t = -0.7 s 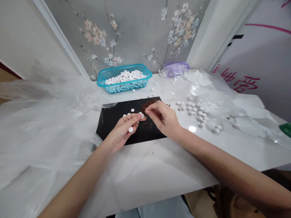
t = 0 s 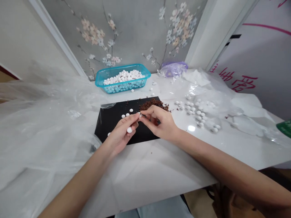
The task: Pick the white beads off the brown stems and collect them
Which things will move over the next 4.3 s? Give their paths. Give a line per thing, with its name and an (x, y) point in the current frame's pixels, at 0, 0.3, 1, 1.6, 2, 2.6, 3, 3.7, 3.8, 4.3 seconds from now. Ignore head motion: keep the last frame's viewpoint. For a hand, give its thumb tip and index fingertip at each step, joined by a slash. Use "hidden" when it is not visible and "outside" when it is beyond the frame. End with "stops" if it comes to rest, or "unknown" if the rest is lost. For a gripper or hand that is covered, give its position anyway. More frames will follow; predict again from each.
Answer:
white bead: (139, 114) (139, 113) (123, 117) (123, 117) (123, 117) hidden hidden hidden hidden hidden
white bead: hidden hidden hidden hidden (105, 122) (118, 115) (138, 115) (140, 118) stops
left hand: (139, 114)/(140, 120) (139, 114)/(140, 122) (126, 118)/(123, 118) (128, 124)/(124, 122) (109, 103)/(111, 117) (123, 110)/(126, 115) (137, 115)/(139, 115) (139, 116)/(141, 120) stops
right hand: (142, 119)/(141, 116) (142, 120)/(141, 120) (155, 114)/(155, 113) (153, 114)/(152, 116) (152, 112)/(151, 114) (152, 110)/(151, 112) (150, 108)/(148, 110) (146, 115)/(143, 116) (145, 117)/(142, 116) (142, 120)/(140, 117)

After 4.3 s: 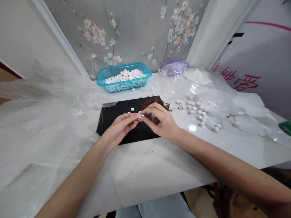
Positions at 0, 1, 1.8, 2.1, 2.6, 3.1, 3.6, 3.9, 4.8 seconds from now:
white bead: (111, 133) (111, 133) (111, 133) (122, 128) (144, 118) (143, 117) (142, 118) (142, 117) (140, 115)
white bead: (140, 116) (129, 114) (128, 114) (128, 114) hidden hidden hidden hidden hidden
left hand: (140, 115)/(140, 117) (130, 115)/(129, 115) (120, 130)/(115, 126) (117, 132)/(114, 129) (142, 117)/(145, 118) (140, 115)/(144, 116) (140, 116)/(144, 116) (139, 117)/(142, 116) (138, 114)/(141, 115)
right hand: (143, 118)/(141, 116) (151, 110)/(150, 106) (151, 110)/(151, 113) (153, 106)/(152, 107) (148, 112)/(146, 112) (147, 112)/(145, 113) (147, 114)/(145, 114) (146, 114)/(144, 114) (144, 117)/(142, 114)

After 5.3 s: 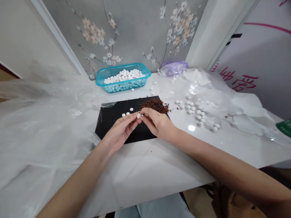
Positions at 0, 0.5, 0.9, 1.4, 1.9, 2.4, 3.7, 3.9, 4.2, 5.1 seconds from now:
white bead: hidden hidden (139, 117) (139, 117) (138, 116) (136, 114) (141, 117) (142, 117) (142, 117) (131, 127)
left hand: (137, 114)/(139, 115) (131, 114)/(130, 115) (137, 125)/(131, 110) (139, 118)/(137, 113) (133, 113)/(133, 114) (106, 100)/(111, 104) (118, 123)/(118, 123) (116, 135)/(112, 120) (121, 132)/(115, 115) (114, 113)/(114, 110)
right hand: (143, 118)/(139, 115) (149, 110)/(150, 106) (148, 110)/(148, 107) (148, 109)/(148, 107) (142, 118)/(136, 114) (142, 119)/(135, 114) (141, 118)/(138, 116) (142, 119)/(138, 117) (142, 118)/(139, 116) (154, 111)/(152, 113)

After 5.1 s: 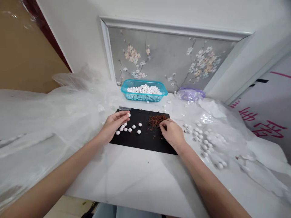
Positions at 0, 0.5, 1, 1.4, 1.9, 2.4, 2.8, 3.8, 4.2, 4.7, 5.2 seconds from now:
white bead: (129, 115) (134, 119) (144, 130) (143, 130) (142, 129) (129, 124) hidden hidden hidden hidden hidden
left hand: (129, 115)/(130, 113) (133, 118)/(136, 118) (144, 131)/(144, 130) (143, 130)/(143, 132) (142, 130)/(142, 132) (131, 125)/(131, 125) (139, 127)/(142, 124) (126, 122)/(127, 121) (125, 116)/(125, 117) (127, 133)/(124, 128) (124, 128)/(122, 129)
right hand: (163, 126)/(160, 127) (161, 122)/(159, 123) (150, 125)/(149, 127) (147, 129)/(146, 129) (144, 131)/(143, 130) (148, 129)/(146, 126) (150, 127)/(147, 129) (152, 126)/(150, 130) stops

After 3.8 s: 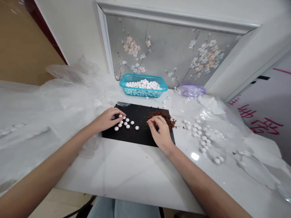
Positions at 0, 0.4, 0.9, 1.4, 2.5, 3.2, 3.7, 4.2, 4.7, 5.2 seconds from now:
white bead: hidden hidden (139, 115) (139, 115) (139, 115) (139, 115) (122, 108) (123, 118) (124, 115) (129, 115)
left hand: (124, 117)/(125, 116) (123, 111)/(124, 112) (125, 128)/(122, 123) (122, 123)/(120, 124) (138, 71)/(138, 75) (143, 97)/(142, 96) (125, 110)/(124, 110) (125, 119)/(124, 118) (128, 117)/(126, 115) (133, 117)/(131, 115)

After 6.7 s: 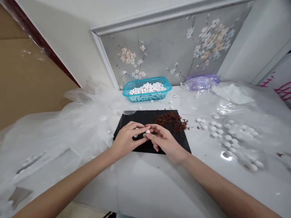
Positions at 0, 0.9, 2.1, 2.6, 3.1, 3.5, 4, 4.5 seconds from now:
white bead: (148, 131) (154, 127) (154, 123) (153, 121) (153, 122) (152, 122) (153, 123) (153, 125)
left hand: (146, 137)/(150, 127) (121, 130)/(120, 133) (138, 82)/(136, 86) (138, 82)/(136, 78) (138, 106)/(140, 108) (143, 94)/(143, 96) (140, 90)/(140, 92) (133, 125)/(133, 124)
right hand: (147, 131)/(146, 127) (153, 125)/(153, 126) (152, 123)/(150, 126) (150, 122)/(149, 126) (150, 123)/(149, 126) (149, 123)/(149, 126) (151, 124)/(149, 126) (151, 128)/(150, 128)

